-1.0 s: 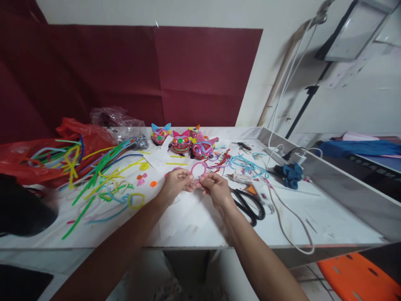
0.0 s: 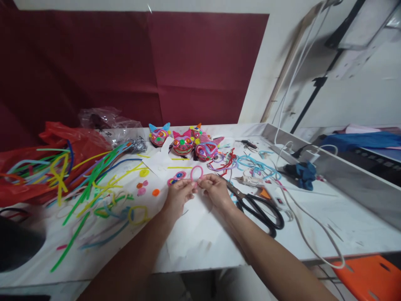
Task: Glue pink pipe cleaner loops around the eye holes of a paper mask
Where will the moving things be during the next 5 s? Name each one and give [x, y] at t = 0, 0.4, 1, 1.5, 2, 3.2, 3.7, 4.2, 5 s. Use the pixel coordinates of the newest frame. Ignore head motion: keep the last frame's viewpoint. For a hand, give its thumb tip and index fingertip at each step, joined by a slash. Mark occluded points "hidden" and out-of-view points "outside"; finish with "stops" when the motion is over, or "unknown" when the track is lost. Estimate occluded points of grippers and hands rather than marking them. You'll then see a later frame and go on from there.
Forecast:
pink pipe cleaner: [197, 172] [197, 172] [198, 174] [198, 182] [196, 185] [204, 223] [202, 224] [197, 222] [198, 221]
left hand: [201, 182]/[193, 183] [201, 184]/[193, 184] [198, 184]/[191, 183] [191, 190]/[192, 186] [188, 191]/[187, 188] [192, 230]/[194, 227] [189, 232]/[192, 228] [188, 228]/[192, 225] [188, 224]/[192, 223]
right hand: [195, 181]/[201, 181] [195, 180]/[201, 181] [200, 178]/[204, 179] [207, 173]/[208, 172] [212, 188]/[210, 187] [231, 230]/[225, 235] [215, 225]/[208, 228] [205, 223]/[201, 224] [208, 224]/[201, 220]

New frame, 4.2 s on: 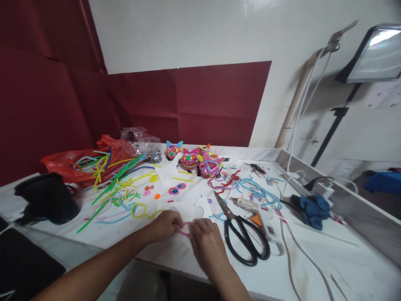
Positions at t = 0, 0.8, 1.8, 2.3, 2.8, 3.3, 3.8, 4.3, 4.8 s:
pink pipe cleaner: [185, 229] [185, 228] [190, 227] [190, 227] [178, 215] [182, 227] [185, 228] [184, 227] [180, 228]
left hand: [175, 231]/[180, 230] [176, 228]/[180, 229] [177, 226]/[183, 230] [178, 226]/[181, 224] [168, 218]/[168, 211] [169, 228]/[172, 222] [171, 229]/[174, 222] stops
right hand: [192, 234]/[188, 233] [193, 233]/[187, 227] [200, 233]/[196, 221] [203, 234]/[200, 226] [204, 239]/[199, 233] [201, 239]/[197, 234] [198, 236]/[193, 231] [191, 235]/[188, 226] [185, 229]/[180, 221]

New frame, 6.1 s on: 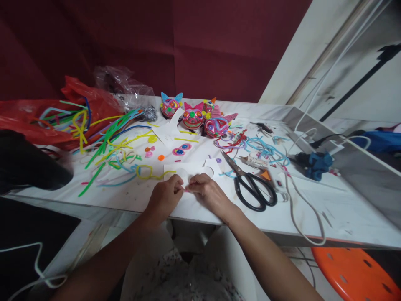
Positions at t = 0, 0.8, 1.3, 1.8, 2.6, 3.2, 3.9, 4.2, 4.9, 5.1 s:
pink pipe cleaner: [186, 189] [186, 190] [187, 190] [193, 188] [194, 187] stops
left hand: [179, 191]/[182, 186] [181, 190]/[185, 193] [179, 193]/[187, 195] [179, 195]/[187, 196] [176, 196]/[187, 197] [178, 197]/[185, 200] [179, 195]/[187, 195] stops
right hand: [190, 189]/[182, 194] [189, 189]/[182, 191] [190, 189]/[182, 192] [195, 185]/[188, 179] [206, 191]/[198, 187] [212, 200]/[204, 195] [212, 201]/[204, 196] [205, 200]/[199, 193] [229, 194]/[220, 186] [260, 190]/[250, 185]

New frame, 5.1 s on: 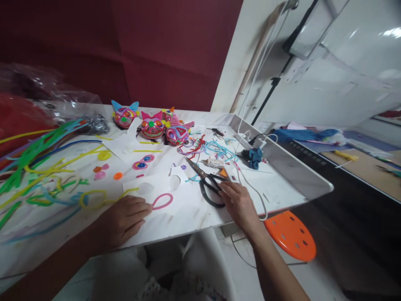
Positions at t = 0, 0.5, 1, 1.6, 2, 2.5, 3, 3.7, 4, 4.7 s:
white hot glue gun with orange trigger: [224, 169] [225, 167] [224, 166] [241, 139] [254, 111] [259, 153] [214, 201] [197, 203] stops
right hand: [222, 190]/[214, 187] [224, 175]/[228, 171] [224, 172]/[232, 164] [238, 153]/[252, 145] [252, 129]/[271, 120] [246, 177]/[261, 180] [213, 223]/[231, 227] [197, 221]/[213, 221] [195, 219]/[210, 220] [195, 219]/[212, 223]

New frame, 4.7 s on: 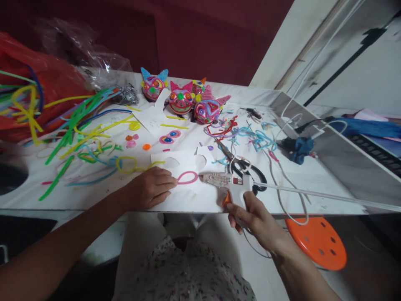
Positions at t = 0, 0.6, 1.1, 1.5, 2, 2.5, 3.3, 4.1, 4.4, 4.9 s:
white hot glue gun with orange trigger: [230, 184] [231, 187] [230, 187] [229, 185] [231, 181] [234, 178] [269, 163] stops
left hand: [171, 189]/[180, 188] [172, 190]/[179, 188] [171, 190]/[179, 188] [171, 190]/[180, 189] [170, 189]/[180, 189] [170, 189]/[180, 187] [166, 186]/[188, 184] [171, 189]/[178, 188] stops
right hand: [223, 201]/[239, 208] [226, 204]/[243, 215] [224, 205]/[244, 214] [222, 200]/[235, 209] [222, 198]/[237, 205] [231, 191]/[240, 201] [268, 160]/[275, 174] [198, 177]/[194, 175] [196, 177]/[192, 175] [195, 178]/[194, 179]

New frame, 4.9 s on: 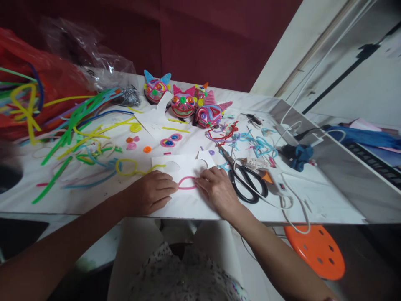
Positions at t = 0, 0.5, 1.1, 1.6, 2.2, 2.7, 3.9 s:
left hand: [172, 194]/[180, 194] [173, 194]/[180, 193] [172, 194]/[181, 194] [171, 193]/[180, 192] [170, 195]/[179, 194] [170, 198]/[179, 195] [161, 197]/[181, 191]
right hand: [196, 183]/[195, 184] [197, 182]/[196, 183] [195, 182]/[197, 187] [193, 184]/[195, 190] [192, 184]/[193, 190] [192, 185]/[193, 190] [185, 182]/[189, 189]

